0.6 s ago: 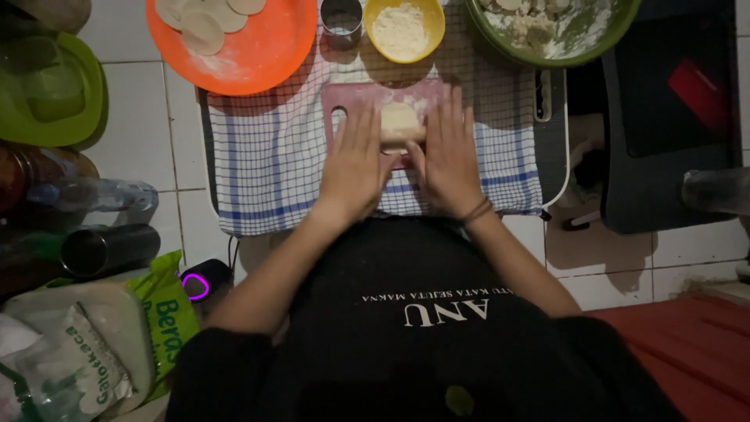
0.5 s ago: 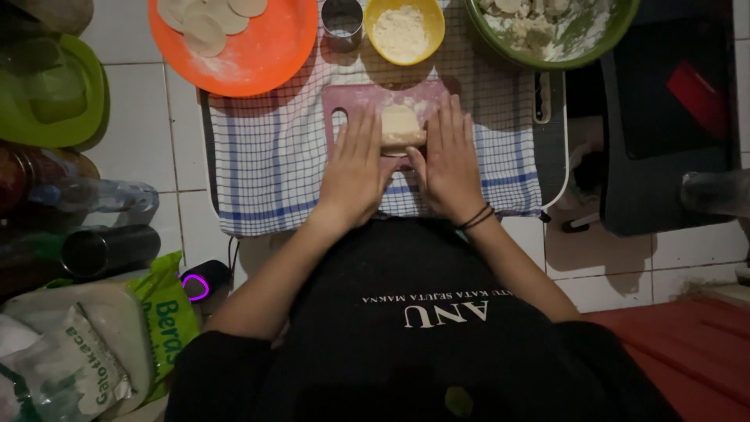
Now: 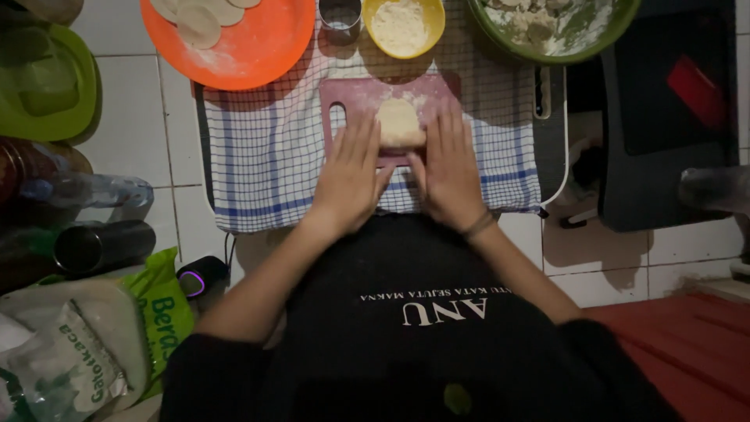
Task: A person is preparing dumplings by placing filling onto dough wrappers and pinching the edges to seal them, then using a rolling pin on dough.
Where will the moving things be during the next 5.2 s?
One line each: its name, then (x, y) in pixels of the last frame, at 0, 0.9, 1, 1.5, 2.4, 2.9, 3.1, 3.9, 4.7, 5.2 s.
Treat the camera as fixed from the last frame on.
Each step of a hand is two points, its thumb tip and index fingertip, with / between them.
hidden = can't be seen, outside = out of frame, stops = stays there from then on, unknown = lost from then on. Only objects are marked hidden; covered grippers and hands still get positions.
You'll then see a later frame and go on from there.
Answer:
wooden rolling pin: (402, 141) (404, 140) (402, 128) (403, 151) (400, 133) (402, 136) (401, 132) (403, 137) (476, 90) (473, 91)
flattened dough wrapper: (398, 122) (398, 122) (398, 122) (398, 122) (398, 122) (398, 122) (398, 122) (398, 122) (398, 122) (407, 143)
left hand: (395, 168)/(377, 123) (389, 165)/(379, 122) (393, 137)/(377, 93) (388, 190)/(379, 146) (396, 147)/(376, 98) (396, 155)/(377, 109) (397, 145)/(375, 96) (387, 134)/(379, 90) (401, 124)/(389, 103) (409, 128)/(400, 116)
right hand: (408, 152)/(429, 110) (408, 158)/(430, 116) (408, 128)/(430, 86) (407, 186)/(428, 140) (398, 141)/(428, 95) (398, 149)/(429, 101) (403, 140)/(430, 90) (411, 149)/(414, 126) (463, 125)/(463, 110) (467, 124)/(464, 110)

